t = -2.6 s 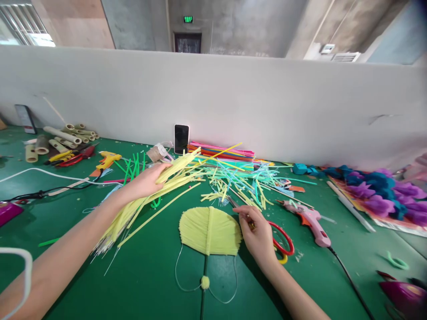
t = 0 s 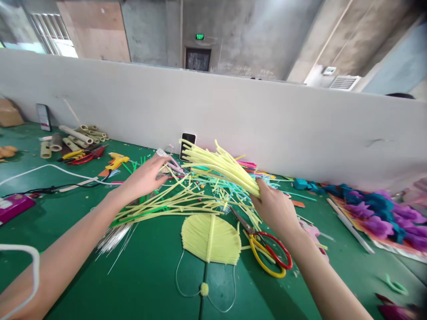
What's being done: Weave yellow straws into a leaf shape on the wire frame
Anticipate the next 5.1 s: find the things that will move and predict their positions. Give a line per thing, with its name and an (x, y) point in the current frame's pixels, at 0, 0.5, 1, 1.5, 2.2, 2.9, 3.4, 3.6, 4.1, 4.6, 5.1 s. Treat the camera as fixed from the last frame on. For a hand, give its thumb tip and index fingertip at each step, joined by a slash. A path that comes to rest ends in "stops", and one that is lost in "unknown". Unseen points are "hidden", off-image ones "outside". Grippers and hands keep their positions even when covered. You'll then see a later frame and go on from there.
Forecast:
yellow woven leaf on wire frame: (210, 244) (210, 244) (210, 244) (210, 244) (210, 244) (210, 244) (210, 244) (210, 244) (215, 248) (231, 232) (216, 217)
bundle of yellow pipe cleaners: (228, 169) (207, 277) (205, 276) (209, 261) (163, 188) (159, 193) (154, 196) stops
single yellow pipe cleaner: hidden hidden hidden hidden hidden hidden hidden (249, 189) (295, 284) (353, 263) (302, 238)
left hand: (168, 174)/(173, 161) (200, 313)/(216, 249) (197, 305)/(208, 253) (187, 267)/(206, 241) (150, 196)/(152, 187) (159, 195)/(161, 185) (174, 213)/(179, 206) (170, 208)/(176, 208) (212, 271)/(199, 272) (214, 238)/(204, 246) (209, 219)/(210, 230)
right hand: (255, 195)/(255, 190) (206, 288)/(219, 257) (206, 296)/(215, 255) (230, 257)/(215, 240) (249, 182)/(246, 167) (226, 201)/(223, 199) (233, 191)/(230, 193) (254, 198)/(250, 197) (272, 226)/(261, 217) (308, 228)/(301, 219) (291, 227)/(275, 224)

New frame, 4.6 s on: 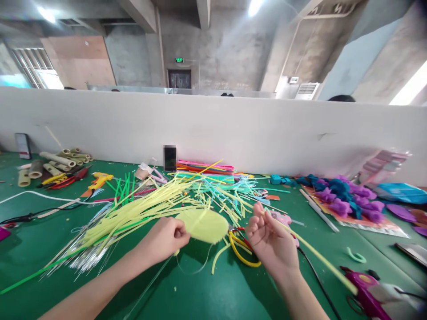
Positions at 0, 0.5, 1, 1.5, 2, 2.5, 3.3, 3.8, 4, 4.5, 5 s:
yellow woven leaf on wire frame: (202, 228) (191, 218) (195, 231) (194, 231) (193, 231) (193, 230) (191, 229) (189, 242) (187, 249) (189, 247) (190, 246)
single yellow pipe cleaner: (295, 235) (261, 223) (250, 222) (238, 230) (228, 237) (215, 250) (198, 244) (191, 256) (185, 262) (179, 265) (177, 266)
left hand: (189, 236)/(180, 245) (185, 220)/(187, 231) (169, 266)/(161, 279) (182, 253)/(182, 247) (180, 244)/(181, 250) (170, 226)/(171, 222) (178, 238)/(184, 240) (180, 241)/(177, 249) (180, 243)/(174, 253) (178, 240)/(181, 248) (182, 244)/(185, 243)
right hand: (264, 213)/(258, 206) (251, 215)/(241, 215) (231, 222)/(231, 230) (219, 231)/(222, 239) (213, 240)/(214, 249) (211, 244)/(212, 247) (209, 242)/(204, 248) (204, 248)/(199, 248) (190, 249)/(185, 248) (183, 253)/(184, 267) (181, 254)/(183, 268)

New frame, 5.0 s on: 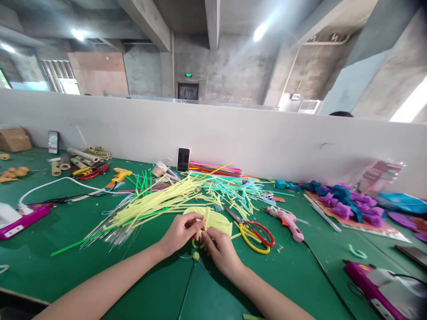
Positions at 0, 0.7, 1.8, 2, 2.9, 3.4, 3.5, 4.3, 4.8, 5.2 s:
single yellow pipe cleaner: (199, 242) (198, 243) (195, 229) (195, 231) (200, 232) (204, 231) (205, 231) (203, 225) (205, 224) (208, 225)
left hand: (205, 222)/(206, 224) (206, 227)/(207, 230) (199, 215)/(198, 218) (199, 215)/(198, 219) (203, 219)/(201, 223) (206, 239)/(207, 226) (205, 245)/(206, 234) (207, 245)/(210, 229) (208, 238)/(217, 220) (209, 240)/(219, 225)
right hand: (203, 232)/(204, 246) (202, 232)/(201, 245) (193, 207)/(193, 207) (195, 207)/(194, 209) (201, 214)/(197, 211) (201, 212)/(201, 214) (202, 209)/(205, 212) (204, 204)/(205, 208) (204, 203)/(206, 207) (210, 207)/(210, 211)

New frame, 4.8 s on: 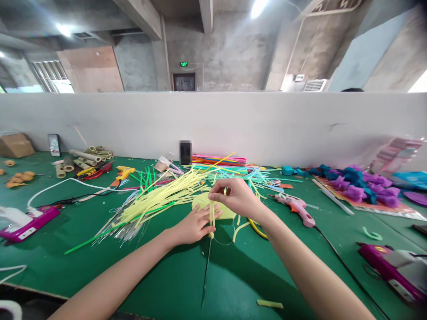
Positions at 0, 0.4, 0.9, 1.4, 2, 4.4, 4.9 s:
yellow woven leaf on wire frame: (213, 212) (214, 212) (214, 210) (214, 211) (215, 211) (217, 199) (217, 205)
single yellow pipe cleaner: (212, 216) (215, 217) (229, 215) (215, 214) (216, 217) (217, 206) (214, 219)
left hand: (216, 229)/(224, 211) (218, 231)/(226, 216) (216, 228)/(221, 220) (215, 229)/(215, 228) (214, 225)/(214, 227) (200, 205)/(198, 205) (177, 192)/(179, 187)
right hand: (210, 195)/(212, 200) (216, 199)/(217, 203) (224, 216)/(224, 207) (216, 223)/(216, 218) (217, 219)/(219, 220) (233, 197)/(232, 206) (249, 197)/(263, 191)

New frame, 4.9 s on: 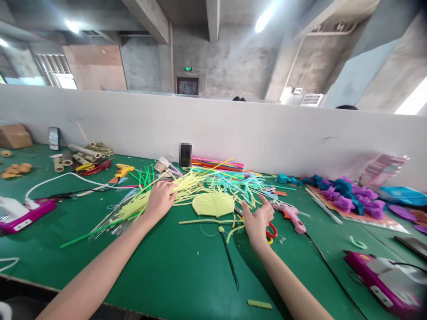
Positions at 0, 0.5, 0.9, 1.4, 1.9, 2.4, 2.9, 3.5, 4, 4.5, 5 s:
yellow woven leaf on wire frame: (214, 207) (214, 207) (214, 207) (214, 207) (210, 211) (209, 212) (213, 220) (216, 219) (215, 215) (208, 225) (209, 226)
single yellow pipe cleaner: (211, 220) (211, 220) (211, 220) (213, 221) (207, 228) (208, 228) (213, 236) stops
left hand: (176, 192)/(178, 188) (170, 190)/(171, 191) (173, 190)/(176, 184) (209, 222)/(210, 218) (210, 228)/(208, 227) (206, 229)/(204, 228) (208, 234)/(205, 234) (205, 222)/(210, 214) (199, 206)/(197, 196) (201, 213)/(202, 206) (202, 221)/(206, 207)
right hand: (245, 201)/(259, 197) (238, 206)/(239, 201) (231, 209)/(230, 206) (221, 221)/(222, 223) (211, 227)/(213, 228) (216, 218)/(215, 215) (233, 210)/(232, 212) (235, 210)/(234, 208) (237, 202)/(236, 199) (230, 214)/(226, 207) (221, 221)/(216, 213)

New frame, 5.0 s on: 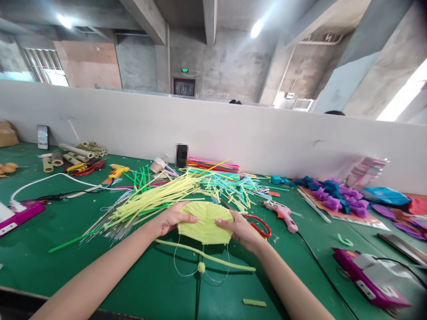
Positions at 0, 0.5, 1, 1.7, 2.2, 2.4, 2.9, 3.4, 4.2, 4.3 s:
single yellow pipe cleaner: (204, 255) (210, 249) (207, 241) (203, 236) (202, 235) (202, 235) (202, 236) (202, 239) (205, 250) (206, 250)
left hand: (199, 222)/(202, 207) (177, 237)/(176, 231) (188, 239)/(184, 237) (190, 227)/(186, 228) (190, 224)/(187, 225) (189, 222)/(186, 223) (189, 222)/(188, 221) (190, 219)/(190, 219) (193, 218)/(198, 216) (201, 227)/(203, 224)
right hand: (218, 221)/(212, 214) (231, 224)/(235, 224) (238, 250)/(237, 248) (220, 238)/(224, 239) (217, 237)/(220, 237) (219, 235)/(223, 238) (220, 233)/(223, 233) (220, 232)/(221, 237) (231, 238)/(235, 243) (230, 243)/(229, 243)

